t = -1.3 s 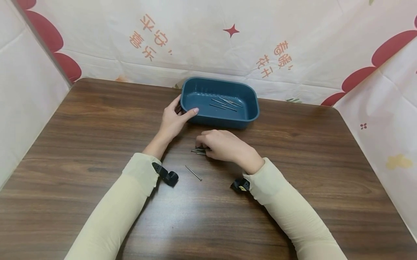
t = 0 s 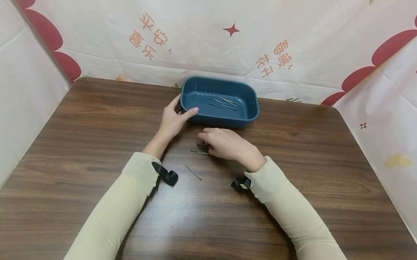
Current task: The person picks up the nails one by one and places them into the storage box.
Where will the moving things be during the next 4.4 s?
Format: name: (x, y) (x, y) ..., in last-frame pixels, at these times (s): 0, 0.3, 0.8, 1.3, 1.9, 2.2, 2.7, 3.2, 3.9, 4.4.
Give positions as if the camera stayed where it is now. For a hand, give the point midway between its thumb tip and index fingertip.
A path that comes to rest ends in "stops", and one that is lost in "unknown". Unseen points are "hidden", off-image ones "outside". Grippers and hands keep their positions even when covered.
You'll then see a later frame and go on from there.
steel nail: (204, 145) (206, 144) (213, 135) (222, 122) (225, 105) (221, 101) (217, 101) (213, 103) (212, 102) (216, 106)
right hand: (214, 146) (215, 144) (217, 135) (225, 122) (230, 103) (227, 100) (219, 97) (217, 100) (216, 101) (219, 98)

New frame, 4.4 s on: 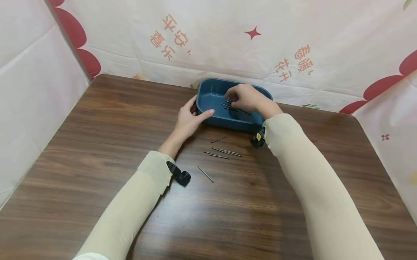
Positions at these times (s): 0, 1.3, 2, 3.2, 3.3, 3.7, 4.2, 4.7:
steel nail: (230, 151) (230, 151) (230, 151) (228, 149) (228, 149) (229, 148) (231, 147) (237, 140)
right hand: (235, 101) (240, 138) (234, 149) (234, 149) (234, 149) (234, 148) (235, 145) (242, 140)

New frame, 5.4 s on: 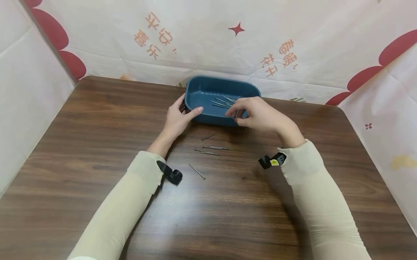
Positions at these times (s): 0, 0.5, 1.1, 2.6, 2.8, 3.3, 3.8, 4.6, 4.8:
steel nail: (235, 118) (233, 101) (231, 96) (224, 102) (223, 102) (224, 102) hidden hidden hidden
right hand: (238, 117) (237, 98) (233, 93) (228, 99) (228, 99) (228, 98) (226, 114) (222, 144) (221, 147)

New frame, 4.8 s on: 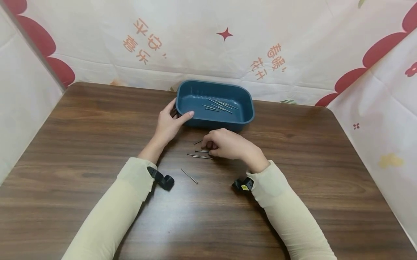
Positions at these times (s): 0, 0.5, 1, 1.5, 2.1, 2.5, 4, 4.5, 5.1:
steel nail: (208, 152) (207, 150) (207, 150) (206, 148) (210, 142) (215, 129) (211, 110) stops
right hand: (213, 150) (213, 151) (212, 151) (212, 149) (215, 143) (218, 127) (214, 109) (215, 106) (225, 106)

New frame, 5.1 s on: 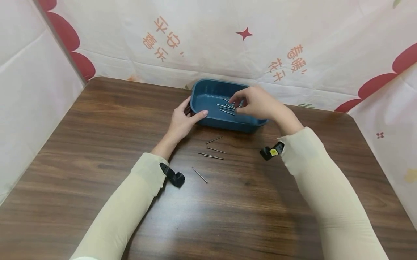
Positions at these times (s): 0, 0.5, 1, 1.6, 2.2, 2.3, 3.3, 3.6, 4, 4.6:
steel nail: (216, 150) (216, 150) (216, 150) (216, 150) (212, 148) (213, 148) (214, 148) (221, 135) (226, 114) (224, 107)
right hand: (240, 107) (236, 132) (229, 143) (221, 149) (218, 150) (218, 150) (221, 150) (226, 135) (231, 116) (232, 108)

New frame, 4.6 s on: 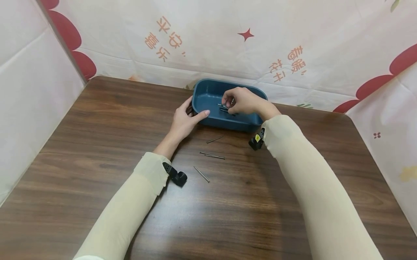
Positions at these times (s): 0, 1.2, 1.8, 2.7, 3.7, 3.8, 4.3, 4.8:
steel nail: (215, 157) (215, 157) (215, 157) (215, 157) (210, 155) (210, 156) (209, 152) (208, 151)
right hand: (233, 108) (231, 108) (233, 111) (224, 145) (216, 154) stops

